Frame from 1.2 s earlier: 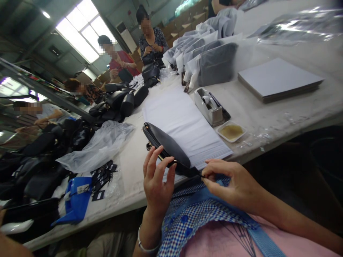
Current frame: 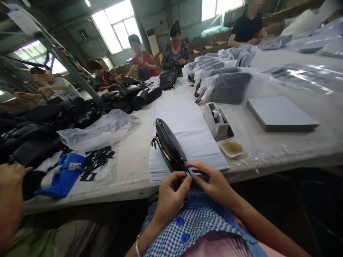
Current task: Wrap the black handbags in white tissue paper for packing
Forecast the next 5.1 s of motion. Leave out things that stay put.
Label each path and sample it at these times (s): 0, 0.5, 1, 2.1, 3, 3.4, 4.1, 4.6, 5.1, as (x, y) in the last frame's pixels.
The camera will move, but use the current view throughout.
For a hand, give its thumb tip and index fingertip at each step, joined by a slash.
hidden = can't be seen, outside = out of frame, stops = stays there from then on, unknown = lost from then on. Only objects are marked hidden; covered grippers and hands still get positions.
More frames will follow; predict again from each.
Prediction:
black handbag with gold emblem: (170, 146) (170, 147) (169, 145) (171, 143) (176, 155) stops
black hang tag with string: hidden hidden hidden (204, 180) (227, 167) (223, 150) (210, 148) (204, 147) (211, 145)
left hand: (191, 177)/(191, 178) (193, 180)/(195, 183) (187, 173)/(192, 171) (190, 156)/(183, 146) (195, 140)/(193, 141) (198, 141)/(190, 146) (203, 133)/(200, 141) (200, 140)/(200, 146) (199, 129)/(200, 139)
right hand: (192, 175)/(186, 165) (191, 172)/(189, 173) (197, 183)/(196, 185) (206, 176)/(200, 162) (219, 170)/(211, 163) (223, 155)/(218, 153) (210, 149)/(207, 139) (206, 146)/(203, 137) (213, 145)/(206, 151)

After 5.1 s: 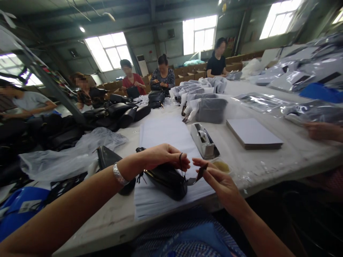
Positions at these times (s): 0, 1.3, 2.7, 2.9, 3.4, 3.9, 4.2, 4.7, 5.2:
black handbag with gold emblem: (165, 179) (165, 179) (165, 173) (159, 168) (151, 169) (156, 171) (160, 168) (153, 177) (152, 183)
black hang tag with string: (201, 173) (187, 177) (195, 178) (201, 181) (180, 203) (163, 207) (167, 191) (159, 199) (155, 203)
left hand: (188, 156)/(190, 165) (188, 161)/(192, 158) (186, 173)/(193, 152) (191, 166)/(198, 159) (168, 189)/(177, 183) (131, 160)/(129, 149) (137, 160)/(136, 153) (143, 190)/(138, 178) (143, 197)/(145, 194)
right hand: (203, 172)/(196, 179) (189, 167)/(184, 165) (209, 163)/(202, 164) (213, 161)/(206, 164) (185, 185)/(178, 170) (161, 180)/(159, 178) (173, 158)/(173, 154) (155, 182)/(149, 181) (148, 196)/(139, 193)

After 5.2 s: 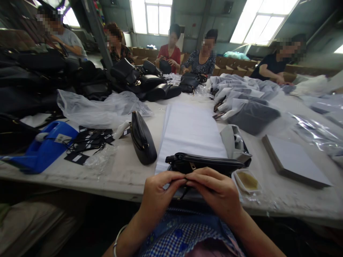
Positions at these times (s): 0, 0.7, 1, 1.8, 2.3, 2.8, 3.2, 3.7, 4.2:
black handbag with gold emblem: (204, 172) (199, 166) (198, 166) (197, 162) (199, 163) (201, 161) (203, 160) (201, 159) (197, 164)
black hang tag with string: (200, 192) (192, 193) (190, 194) hidden hidden (210, 171) (209, 167) (207, 162) (206, 150)
left hand: (184, 180)/(187, 178) (175, 154)/(173, 146) (175, 154)/(173, 146) (173, 155)/(170, 149) (172, 158)/(164, 151) (174, 157)/(168, 152) (174, 156)/(167, 153) (174, 156)/(169, 151) (169, 167)/(165, 153)
right hand: (192, 182)/(187, 176) (183, 160)/(179, 156) (180, 154)/(176, 151) (179, 159)/(174, 152) (176, 157)/(173, 156) (176, 155)/(173, 156) (176, 154)/(174, 156) (176, 153)/(173, 157) (180, 159)/(175, 150)

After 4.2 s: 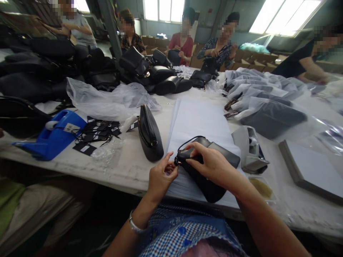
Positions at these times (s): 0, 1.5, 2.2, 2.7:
black hang tag with string: (221, 153) (208, 154) (210, 155) (207, 159)
left hand: (177, 167)/(173, 152) (172, 172)/(172, 171) (174, 174)/(173, 177) (168, 169)/(169, 171)
right hand: (190, 160)/(186, 150) (178, 172)/(175, 176) (177, 172)/(175, 175) (196, 167)/(189, 154)

